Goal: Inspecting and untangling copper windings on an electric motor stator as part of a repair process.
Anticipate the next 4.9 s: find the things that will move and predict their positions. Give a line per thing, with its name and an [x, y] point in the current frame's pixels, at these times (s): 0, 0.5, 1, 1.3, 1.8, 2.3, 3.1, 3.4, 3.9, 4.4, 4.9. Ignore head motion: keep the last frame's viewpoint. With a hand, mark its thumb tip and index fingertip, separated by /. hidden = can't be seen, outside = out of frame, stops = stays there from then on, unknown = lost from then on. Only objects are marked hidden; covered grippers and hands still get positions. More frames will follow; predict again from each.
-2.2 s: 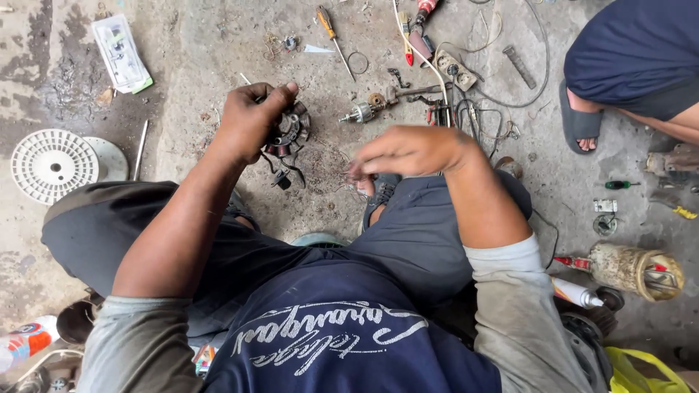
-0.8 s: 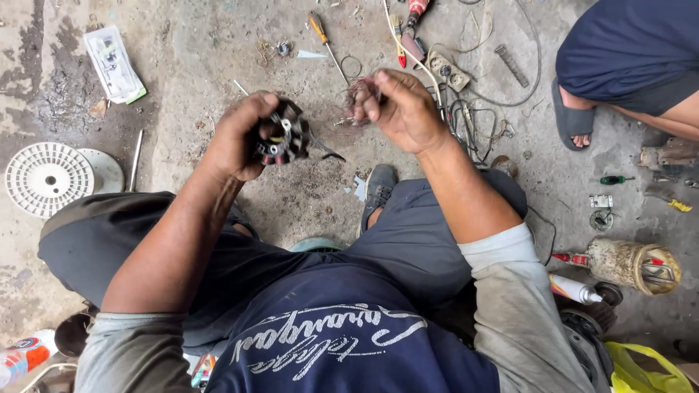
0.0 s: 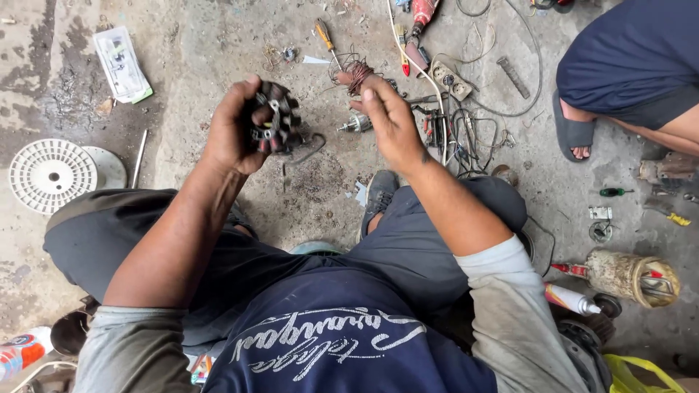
dark round motor stator: [272, 117] [292, 135] [291, 134] [284, 143] [280, 124] [280, 120] [286, 121] [279, 118] [282, 144] [286, 126] [286, 120]
coiled bundle of copper wire: [356, 76] [328, 109] [342, 75] [366, 78] [341, 70] [361, 95] [347, 70] [350, 89] [371, 85] [333, 78] [355, 85]
left hand: [253, 75]/[275, 92] [286, 98]/[293, 110] [286, 98]/[297, 110] [290, 110]/[301, 122] [269, 80]/[278, 95] [270, 75]/[280, 95] [278, 76]/[290, 93] [270, 70]/[286, 93] [289, 110]/[291, 124] [277, 87]/[289, 104] [272, 80]/[295, 95]
right hand: [368, 93]/[355, 81] [332, 142]/[329, 117] [345, 106]/[331, 74] [383, 77]/[370, 69] [333, 112]/[334, 81] [385, 91]/[362, 83] [344, 106]/[335, 67] [370, 87]/[351, 77] [399, 66]/[379, 78] [327, 118]/[326, 77] [368, 94]/[351, 81]

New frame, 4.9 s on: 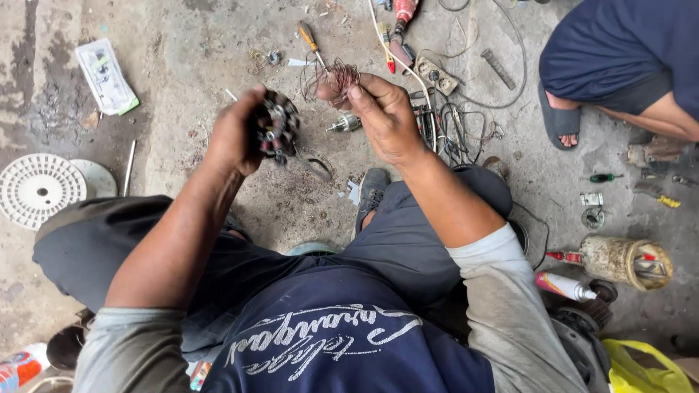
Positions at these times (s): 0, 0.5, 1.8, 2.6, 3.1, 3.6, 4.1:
dark round motor stator: [275, 126] [274, 129] [273, 130] [260, 125] [282, 144] [293, 147] [286, 144]
coiled bundle of copper wire: [339, 85] [345, 173] [321, 148] [334, 89] [316, 133] [328, 80] [335, 92]
left hand: [257, 87]/[282, 100] [270, 89]/[277, 103] [266, 94]/[275, 109] [238, 85]/[253, 97] [275, 110]/[279, 126] [287, 111]/[293, 126] [283, 101]/[289, 126]
right hand: [352, 93]/[334, 81] [347, 157]/[345, 181] [324, 156]/[326, 160] [335, 95]/[323, 93] [329, 156]/[314, 146] [328, 116]/[312, 78] [351, 99]/[332, 85]

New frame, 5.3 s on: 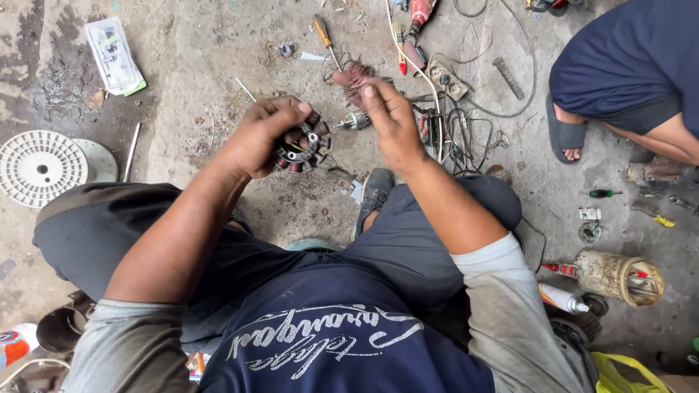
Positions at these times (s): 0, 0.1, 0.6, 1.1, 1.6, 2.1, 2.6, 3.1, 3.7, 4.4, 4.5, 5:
dark round motor stator: [299, 142] [290, 126] [288, 121] [275, 106] [297, 133] [298, 141] [285, 131] [287, 100] [285, 138] [286, 123] [281, 124] [276, 122]
coiled bundle of copper wire: [353, 80] [359, 81] [357, 143] [346, 80] [365, 67] [371, 74] [340, 182] [397, 83] [367, 134] [326, 93] [317, 133] [326, 162]
left hand: [305, 108]/[289, 126] [291, 90]/[299, 102] [289, 87]/[284, 109] [262, 64]/[278, 78] [300, 94]/[303, 113] [307, 105]/[307, 128] [292, 91]/[294, 118] [274, 76]/[282, 73] [299, 101]/[288, 119] [300, 101]/[286, 107] [297, 99]/[281, 106] [284, 90]/[273, 99]
right hand: [364, 91]/[346, 82] [375, 91]/[357, 77] [381, 141]/[356, 143] [328, 120]/[335, 93] [371, 89]/[354, 84] [377, 89]/[366, 76] [362, 185]/[340, 194] [422, 96]/[401, 64] [372, 126]/[359, 139] [326, 127]/[315, 91] [316, 146]/[324, 142] [328, 166]/[330, 173]

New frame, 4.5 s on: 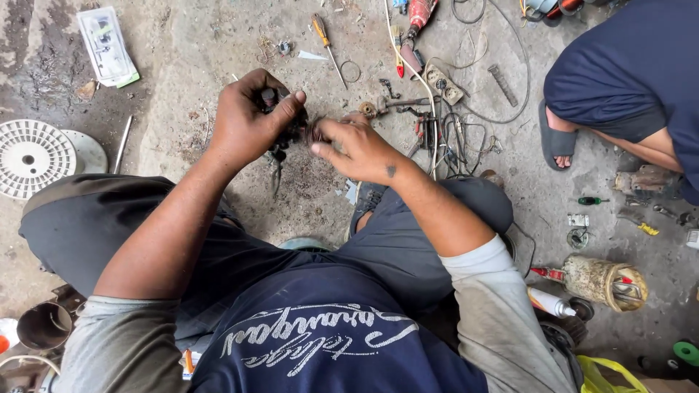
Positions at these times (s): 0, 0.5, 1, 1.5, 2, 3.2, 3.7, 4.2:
coiled bundle of copper wire: [318, 133] [326, 162] [354, 137] [342, 115] [350, 121] [354, 103] [321, 108] [329, 163]
left hand: [298, 99]/[283, 106] [286, 89]/[275, 98] [296, 93]/[284, 99] [304, 113]/[292, 114] [286, 94]/[281, 100] [285, 88]/[278, 95] [295, 84]/[285, 89] [290, 83]/[282, 89]
right hand: [317, 146]/[325, 142] [328, 166]/[331, 173] [381, 142]/[352, 157] [337, 132]/[345, 130] [348, 130]/[356, 132] [351, 109]/[360, 119] [326, 125]/[329, 117] [330, 173]/[348, 171]

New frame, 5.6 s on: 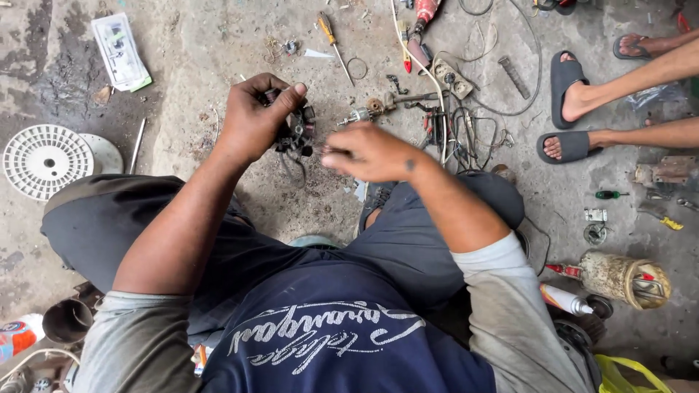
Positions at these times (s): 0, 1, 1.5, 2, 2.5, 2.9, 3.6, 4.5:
dark round motor stator: [291, 123] [291, 125] [298, 136] [289, 128] [295, 122] [289, 124] [280, 134] [254, 155]
coiled bundle of copper wire: [329, 153] [380, 123] [356, 125] [368, 106] [331, 100] [345, 126] [387, 91] [345, 117]
left hand: [300, 91]/[295, 101] [307, 101]/[297, 108] [320, 120]/[305, 118] [308, 94]/[301, 101] [310, 98]/[296, 101] [299, 90]/[294, 95] [280, 105]/[281, 107] [261, 128]/[261, 126]
right hand: [325, 160]/[343, 163] [406, 130]/[380, 140] [352, 132]/[359, 145] [371, 104]/[373, 122] [337, 130]/[332, 102] [343, 126]/[352, 142] [392, 81]/[384, 102] [339, 134]/[345, 145]

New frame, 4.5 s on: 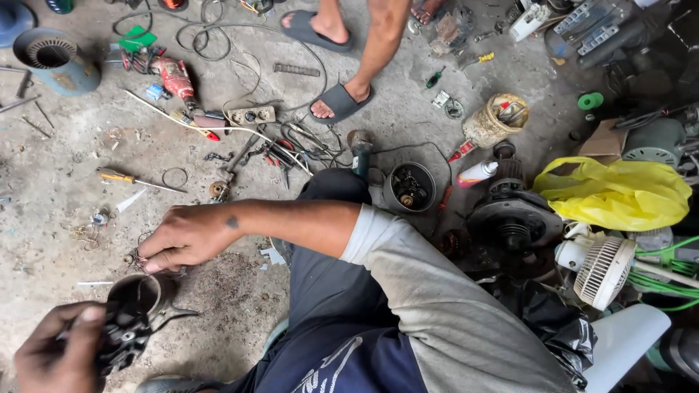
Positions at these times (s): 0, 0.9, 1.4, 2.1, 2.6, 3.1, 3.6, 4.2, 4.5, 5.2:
dark round motor stator: [115, 341] [117, 327] [60, 327] [87, 307] [89, 298] [81, 327] [106, 307] [48, 317] [91, 301] [96, 310]
coiled bundle of copper wire: [144, 251] [119, 251] [138, 266] [153, 210] [129, 279] [149, 273] [153, 272] [161, 231] [141, 278] [123, 191]
left hand: [97, 317]/[97, 313] [92, 297]/[88, 302] [8, 308]/[28, 313] [60, 277]/[70, 282] [82, 270]/[73, 281] [47, 297]/[63, 308] [89, 274]/[97, 278] outside/[18, 297] outside/[65, 284] [94, 288]/[89, 287]
right hand: [153, 269]/[171, 267] [143, 272]/[134, 254] [148, 295]/[158, 290] [149, 206]/[167, 216] [147, 299]/[153, 284] [144, 286]/[155, 276] [138, 273]/[162, 282] [156, 228]/[170, 239] [138, 253]/[157, 280] [120, 218]/[129, 202]

